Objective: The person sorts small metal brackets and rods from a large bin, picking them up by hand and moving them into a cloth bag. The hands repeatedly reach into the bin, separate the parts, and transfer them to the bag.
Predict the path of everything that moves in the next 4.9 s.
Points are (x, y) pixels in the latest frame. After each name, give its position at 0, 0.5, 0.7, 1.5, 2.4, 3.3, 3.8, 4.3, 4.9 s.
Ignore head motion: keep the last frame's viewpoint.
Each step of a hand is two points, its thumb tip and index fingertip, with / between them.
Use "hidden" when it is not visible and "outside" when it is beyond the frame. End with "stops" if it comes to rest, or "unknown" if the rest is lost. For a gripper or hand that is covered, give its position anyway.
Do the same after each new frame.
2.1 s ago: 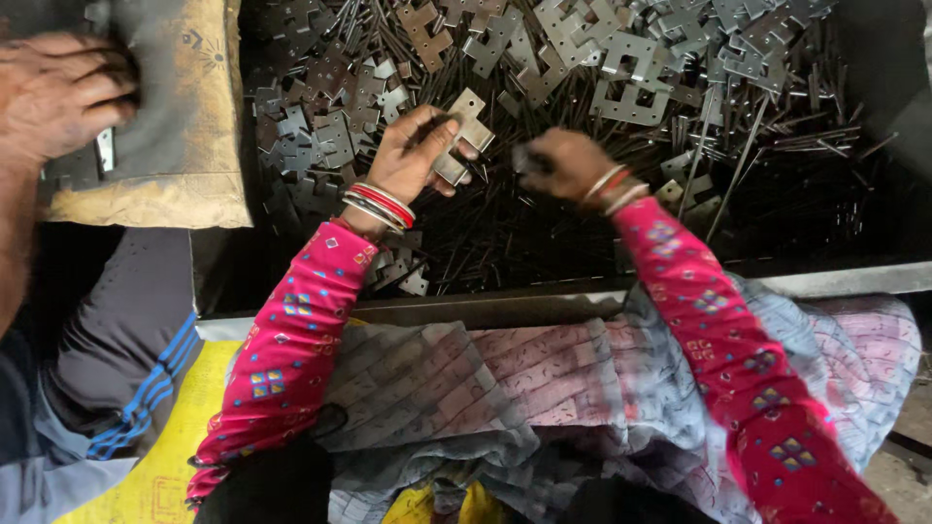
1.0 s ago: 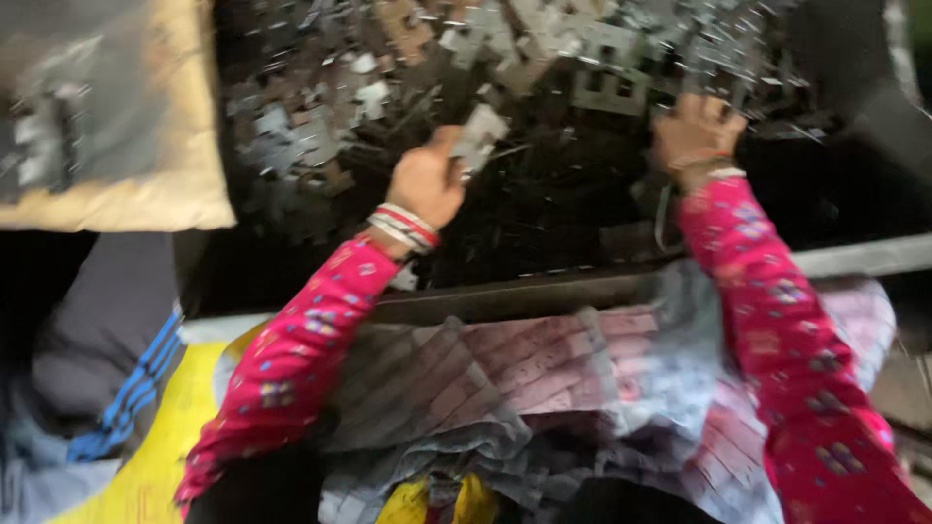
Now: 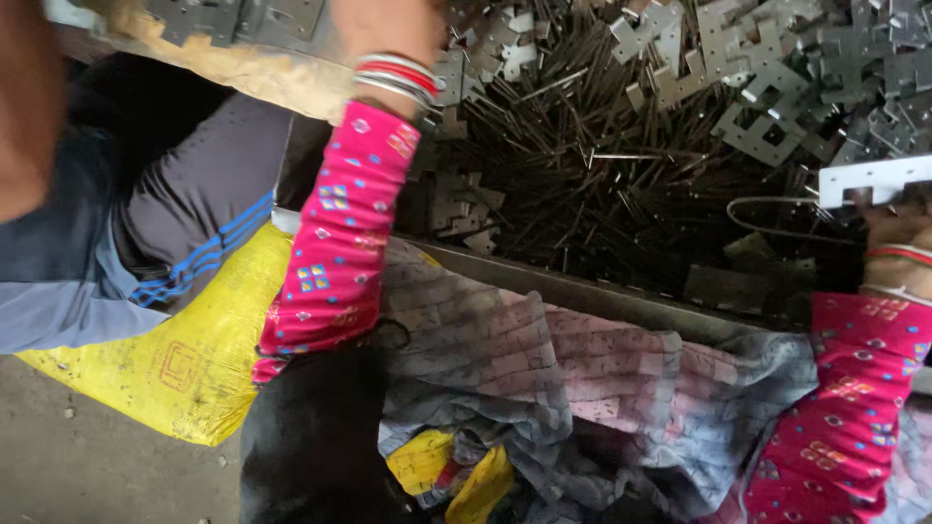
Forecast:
notched metal hinge plate: (874, 180) (864, 210) (752, 172) (599, 224) (767, 206) (639, 133) hidden hidden hidden
notched metal hinge plate: hidden hidden hidden hidden (614, 136) (655, 115) hidden hidden hidden
notched metal hinge plate: hidden hidden hidden hidden hidden (764, 253) (758, 205) (730, 199) (748, 169)
left hand: outside/(409, 9) (511, 197)/(507, 188) (512, 183)/(506, 174) (488, 190)/(497, 176) (600, 131)/(608, 115) (616, 140)/(641, 108) unknown
right hand: (878, 205)/(885, 211) (921, 157)/(868, 175) (714, 181)/(718, 170) (597, 241)/(597, 219) (793, 158)/(777, 152) (766, 264)/(793, 256) (773, 214)/(786, 211) (756, 197)/(749, 198) (712, 202)/(701, 188)

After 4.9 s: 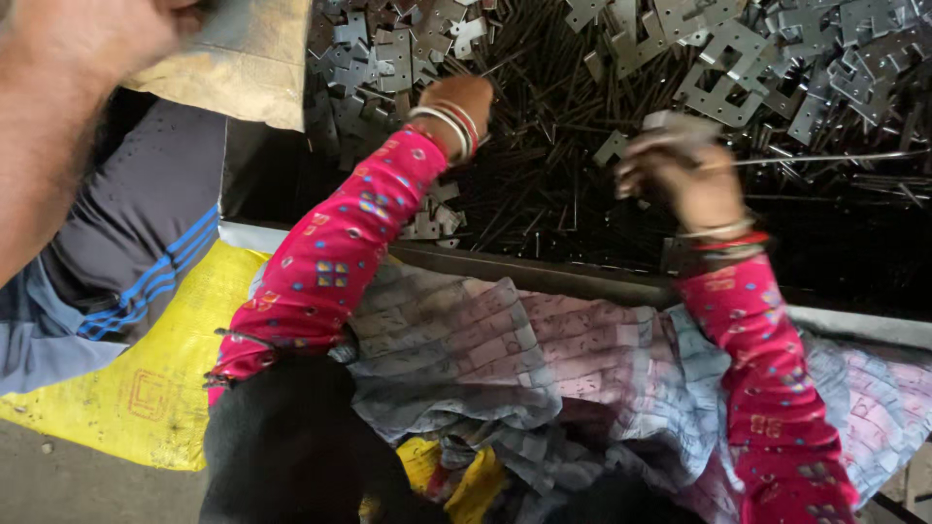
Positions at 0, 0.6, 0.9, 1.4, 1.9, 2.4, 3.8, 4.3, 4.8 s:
notched metal hinge plate: (679, 130) (674, 122) (609, 142) hidden hidden hidden hidden hidden hidden
notched metal hinge plate: hidden (511, 75) (592, 145) hidden hidden hidden hidden hidden hidden
notched metal hinge plate: hidden hidden hidden (609, 162) (615, 136) (753, 118) (585, 153) hidden hidden
left hand: (477, 110)/(473, 107) (524, 46)/(526, 40) (592, 162)/(572, 121) unknown
right hand: (651, 166)/(639, 154) (634, 137)/(641, 132) (627, 137)/(596, 141) (598, 165)/(627, 154) (644, 126)/(645, 127) (748, 109)/(744, 91) (615, 135)/(583, 142) (697, 127)/(704, 108) (684, 141)/(709, 112)

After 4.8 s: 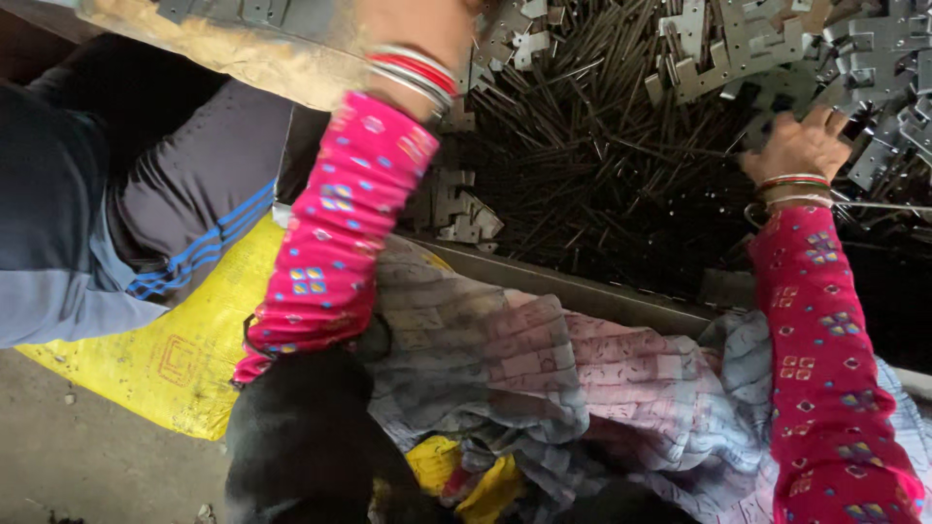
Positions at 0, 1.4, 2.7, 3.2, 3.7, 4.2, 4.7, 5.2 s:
dark metal hinge plate: (779, 99) (739, 148) hidden hidden hidden hidden hidden hidden
notched metal hinge plate: hidden hidden (782, 58) (758, 63) (774, 131) (615, 121) (759, 84) (681, 110)
notched metal hinge plate: hidden hidden hidden hidden hidden (464, 57) (606, 20) (660, 111)
left hand: (493, 31)/(492, 31) outside/(602, 8) unknown
right hand: (748, 162)/(781, 136) (766, 105)/(730, 93) (714, 101)/(751, 75) (789, 74)/(811, 65) (826, 75)/(795, 92) (620, 131)/(633, 122) (724, 77)/(730, 82) (716, 97)/(685, 94)

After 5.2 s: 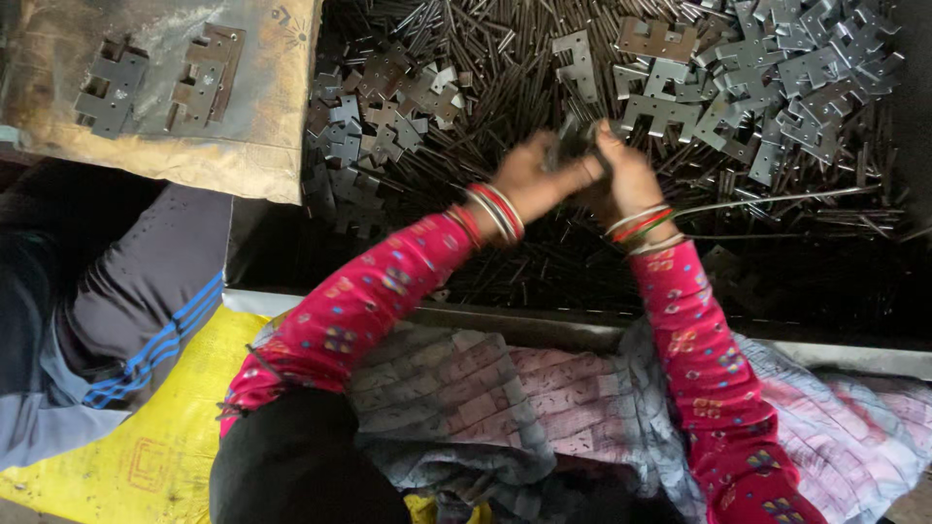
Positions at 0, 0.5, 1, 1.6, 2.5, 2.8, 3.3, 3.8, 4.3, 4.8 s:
U-shaped wire rake: (757, 214) (757, 214) (757, 214) (757, 214) (765, 177) (703, 217) (752, 208) (732, 281) (793, 276) (708, 241)
notched metal hinge plate: (582, 141) (528, 113) hidden hidden hidden hidden hidden hidden hidden hidden
notched metal hinge plate: (565, 146) (518, 107) hidden hidden hidden hidden hidden hidden hidden hidden
left hand: (585, 171)/(559, 153) (497, 132)/(503, 109) (201, 54)/(208, 61) (380, 86)/(376, 67) (571, 208)/(565, 210) (588, 206)/(606, 225) (613, 217)/(635, 205) (643, 268)/(655, 253) (662, 291)/(721, 241) (605, 218)/(653, 227)
right hand: (607, 127)/(584, 126) (563, 156)/(577, 149) (547, 197)/(567, 173) (591, 189)/(608, 165) (698, 186)/(699, 178) (604, 260)/(604, 245) (610, 287)/(618, 264) (761, 269)/(799, 242) (930, 267)/outside (909, 263)/(899, 265)

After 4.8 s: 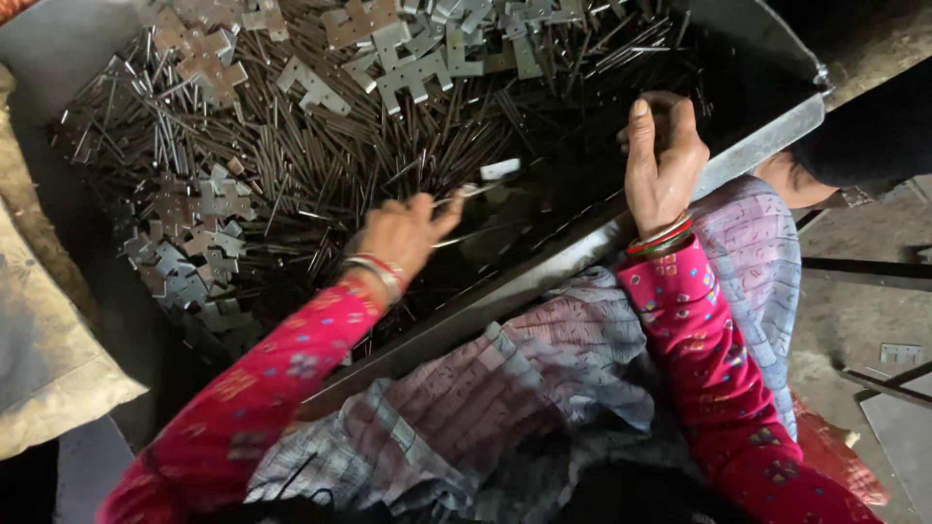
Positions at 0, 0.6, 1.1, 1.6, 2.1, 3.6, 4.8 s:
U-shaped wire rake: (454, 215) (339, 216) (430, 96) (415, 111) (401, 122) (397, 185) (451, 230)
left hand: (413, 221)/(457, 198) (316, 265)/(302, 209) (421, 139)/(401, 86) outside (372, 136)/(358, 111) (355, 255)/(355, 190) (426, 294)/(407, 263)
right hand: (640, 103)/(644, 103) (605, 118)/(616, 119) (578, 124)/(598, 122) (571, 126)/(583, 122) (592, 120)/(604, 121) (582, 109)/(597, 107) (607, 112)/(612, 110)

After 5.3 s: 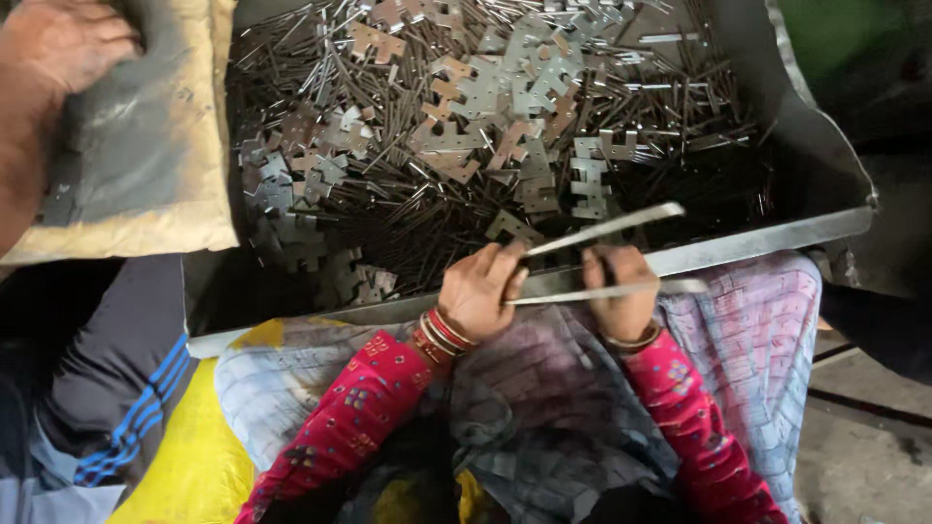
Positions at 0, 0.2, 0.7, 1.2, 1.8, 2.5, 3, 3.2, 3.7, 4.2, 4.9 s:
U-shaped wire rake: (582, 266) (594, 359) (627, 374) (619, 351) (638, 348) (465, 146) (428, 109) (419, 158) (430, 165) (422, 213) (376, 186)
left hand: (520, 273)/(521, 247) (526, 328)/(543, 294) (543, 356)/(565, 320) (540, 349)/(552, 314) (547, 339)/(553, 303) (436, 187)/(427, 168) (402, 147)/(395, 131) (387, 190)/(384, 173) (387, 215)/(383, 174) (378, 234)/(376, 213) (411, 235)/(379, 217)
right hand: (586, 253)/(596, 249) (518, 307)/(521, 277) (499, 280)/(504, 264) (502, 293)/(508, 277) (505, 282)/(512, 268) (600, 205)/(614, 207) (610, 205)/(615, 209) (612, 204)/(615, 203) (598, 203)/(611, 209) stops

